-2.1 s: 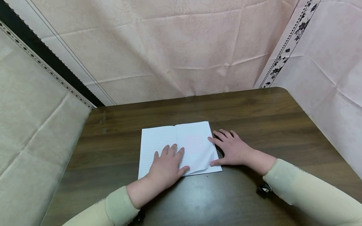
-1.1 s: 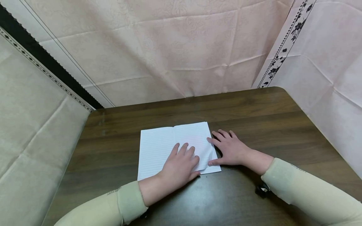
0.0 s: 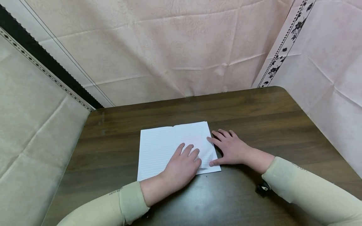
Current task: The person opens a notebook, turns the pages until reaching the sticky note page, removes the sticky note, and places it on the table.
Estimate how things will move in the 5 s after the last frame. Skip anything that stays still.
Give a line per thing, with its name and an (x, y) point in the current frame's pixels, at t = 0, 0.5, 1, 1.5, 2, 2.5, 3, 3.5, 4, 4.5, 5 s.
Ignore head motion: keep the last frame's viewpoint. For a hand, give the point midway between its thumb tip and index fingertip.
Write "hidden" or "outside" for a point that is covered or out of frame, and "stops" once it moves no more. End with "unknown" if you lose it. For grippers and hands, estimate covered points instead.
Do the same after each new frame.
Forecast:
left hand: (194, 163) (193, 161) (191, 154) (172, 150) (149, 156) (137, 168) (136, 177) (137, 178) (138, 175) (159, 159) (175, 155)

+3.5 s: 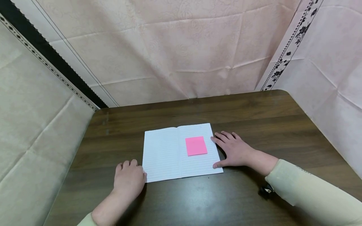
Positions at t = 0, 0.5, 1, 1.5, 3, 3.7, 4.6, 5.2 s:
left hand: (140, 177) (141, 174) (162, 159) (178, 155) unknown

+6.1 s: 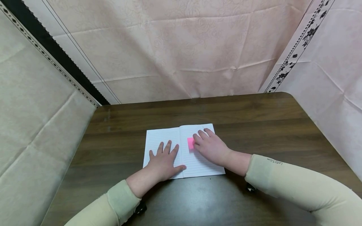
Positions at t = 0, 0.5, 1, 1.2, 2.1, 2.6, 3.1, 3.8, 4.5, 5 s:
pink sticky note: (193, 143) (194, 141) (196, 137) (198, 135) (208, 128) (213, 124) (217, 124) (230, 127) (234, 132) (233, 135)
right hand: (199, 146) (197, 143) (197, 138) (199, 135) (210, 127) (214, 123) (218, 123) (232, 126) (237, 136) (229, 137)

